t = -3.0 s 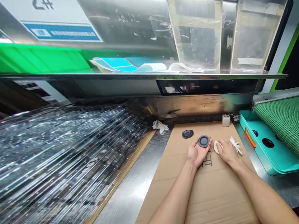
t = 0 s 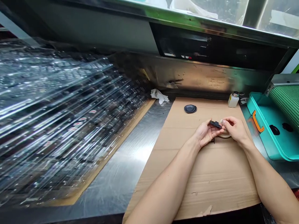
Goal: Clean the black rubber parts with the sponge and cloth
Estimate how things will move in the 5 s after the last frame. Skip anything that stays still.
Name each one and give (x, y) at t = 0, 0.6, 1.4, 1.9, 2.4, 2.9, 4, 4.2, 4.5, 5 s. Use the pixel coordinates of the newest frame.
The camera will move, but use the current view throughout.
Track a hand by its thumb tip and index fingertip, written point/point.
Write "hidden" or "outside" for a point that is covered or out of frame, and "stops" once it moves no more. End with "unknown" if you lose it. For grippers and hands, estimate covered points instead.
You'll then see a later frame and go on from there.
black round rubber part: (215, 124) (220, 128) (189, 148) (188, 148) (186, 147) stops
black round rubber part: (274, 129) (274, 129) (274, 129) (271, 119) (268, 109) (213, 121) (213, 121) (216, 121) (214, 122) (217, 122)
cream half-round sponge: (225, 135) (222, 133) (220, 130) (224, 126) (229, 123) (234, 119) (220, 117) (216, 122) (227, 122) (220, 130)
small white cloth: (223, 123) (227, 126) (243, 131) stops
left hand: (211, 119)/(223, 123) (217, 120)/(223, 127) (195, 138)/(191, 138) unknown
right hand: (223, 121)/(221, 123) (223, 125)/(220, 126) (213, 131)/(215, 129) unknown

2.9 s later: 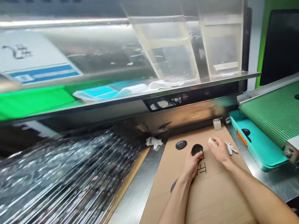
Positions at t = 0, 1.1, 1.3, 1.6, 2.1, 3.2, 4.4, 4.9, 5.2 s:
black round rubber part: (197, 150) (199, 149) (202, 148) (201, 149) (203, 149) (202, 153) (197, 152) (204, 156) (203, 156)
cream half-round sponge: (212, 142) (196, 146) (194, 152) (203, 148) (195, 159) (195, 153) (200, 173) stops
small white cloth: (231, 148) (231, 148) (231, 148) (231, 148) (231, 148) (231, 148) (223, 141) (204, 150) (210, 146)
left hand: (204, 151)/(200, 148) (199, 147)/(204, 144) (199, 147)/(203, 144) (197, 147)/(201, 144) (199, 146)/(206, 144) (199, 148)/(204, 144) (191, 149)/(199, 145) (197, 145)/(205, 150) (196, 147)/(208, 151)
right hand: (209, 144)/(210, 140) (201, 152)/(200, 145) (201, 153)/(199, 146) (206, 151)/(209, 142) (201, 153)/(204, 153) (205, 149)/(208, 148) (221, 143)/(223, 142) (204, 152)/(202, 152) (209, 147)/(208, 149)

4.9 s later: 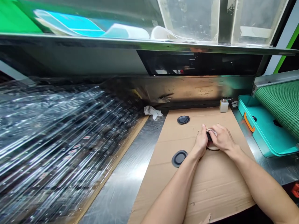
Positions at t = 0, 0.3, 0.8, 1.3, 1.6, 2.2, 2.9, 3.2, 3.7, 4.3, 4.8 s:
black round rubber part: (209, 136) (208, 136) (214, 140) (214, 140) (206, 133) (213, 137) (216, 142) (217, 142) (217, 142) (208, 134) (208, 133)
small white cloth: (212, 130) (218, 127) (215, 133) (219, 133) (219, 126) (218, 133) (219, 135) (221, 135) (221, 134) (222, 126) (225, 126)
left hand: (204, 123)/(211, 131) (202, 126)/(214, 132) (211, 125)/(219, 136) (211, 125)/(219, 137) (201, 127)/(213, 130) (207, 125)/(219, 134) (214, 126)/(220, 142) (217, 127)/(221, 143) (218, 128)/(221, 144) (203, 129)/(215, 131) (202, 126)/(215, 129)
right hand: (211, 132)/(208, 132) (217, 128)/(215, 130) (217, 134)/(217, 138) (218, 134)/(219, 139) (219, 126)/(218, 128) (216, 132)/(215, 135) (219, 135)/(219, 138) (221, 136)/(220, 139) (220, 136)/(218, 139) (220, 126)/(219, 129) (222, 127)/(222, 126)

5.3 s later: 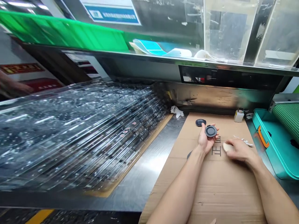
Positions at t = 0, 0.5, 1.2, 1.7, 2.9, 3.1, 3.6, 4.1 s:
black round rubber part: (211, 131) (222, 135) (214, 132) (214, 129) (198, 159) (198, 160) (196, 170) (198, 168)
cream half-round sponge: (227, 147) (228, 133) (228, 144) (227, 142) (230, 144) (231, 144) (229, 144) (228, 143)
left hand: (204, 123)/(215, 124) (220, 131)/(227, 131) (209, 128)/(215, 125) (207, 126)/(217, 126) (200, 160)/(197, 152) (201, 168)/(198, 153) (185, 164)/(207, 169) (187, 162)/(208, 168)
right hand: (228, 151)/(226, 145) (223, 139)/(222, 133) (224, 144)/(225, 141) stops

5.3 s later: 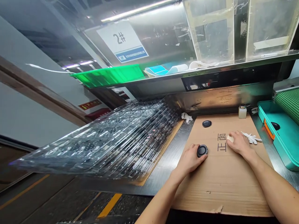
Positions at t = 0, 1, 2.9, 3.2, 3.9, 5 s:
black round rubber part: (202, 151) (193, 153) stops
black round rubber part: hidden outside outside (241, 117) (219, 136) (225, 135)
cream half-round sponge: (230, 138) (224, 140) hidden hidden (222, 132) (225, 137)

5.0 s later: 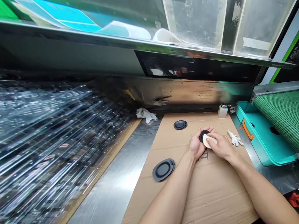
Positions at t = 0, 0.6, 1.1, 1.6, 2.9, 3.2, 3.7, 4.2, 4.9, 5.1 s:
black round rubber part: (204, 136) (203, 136) (203, 138) (201, 139) (203, 133) (207, 139) (211, 143) (209, 142) (210, 142) hidden
cream half-round sponge: (207, 141) (205, 131) (205, 135) (205, 139) (222, 135) hidden hidden hidden hidden hidden
small white cloth: (235, 139) (235, 139) (235, 139) (235, 139) (229, 124) (214, 132) (216, 132) (216, 135) stops
left hand: (201, 128)/(209, 126) (201, 129)/(208, 128) (201, 130)/(209, 129) (201, 130)/(209, 129) (199, 128)/(206, 126) (202, 128)/(211, 135) (208, 129)/(215, 141) (205, 129)/(215, 137) (203, 127)/(210, 141) unknown
right hand: (208, 139)/(205, 134) (207, 134)/(207, 129) (208, 135)/(208, 131) (208, 135)/(209, 131) (230, 126)/(229, 128) (214, 133)/(211, 132) (213, 137)/(212, 139) (215, 135)/(214, 137) (212, 138)/(210, 141) (209, 139)/(208, 141)

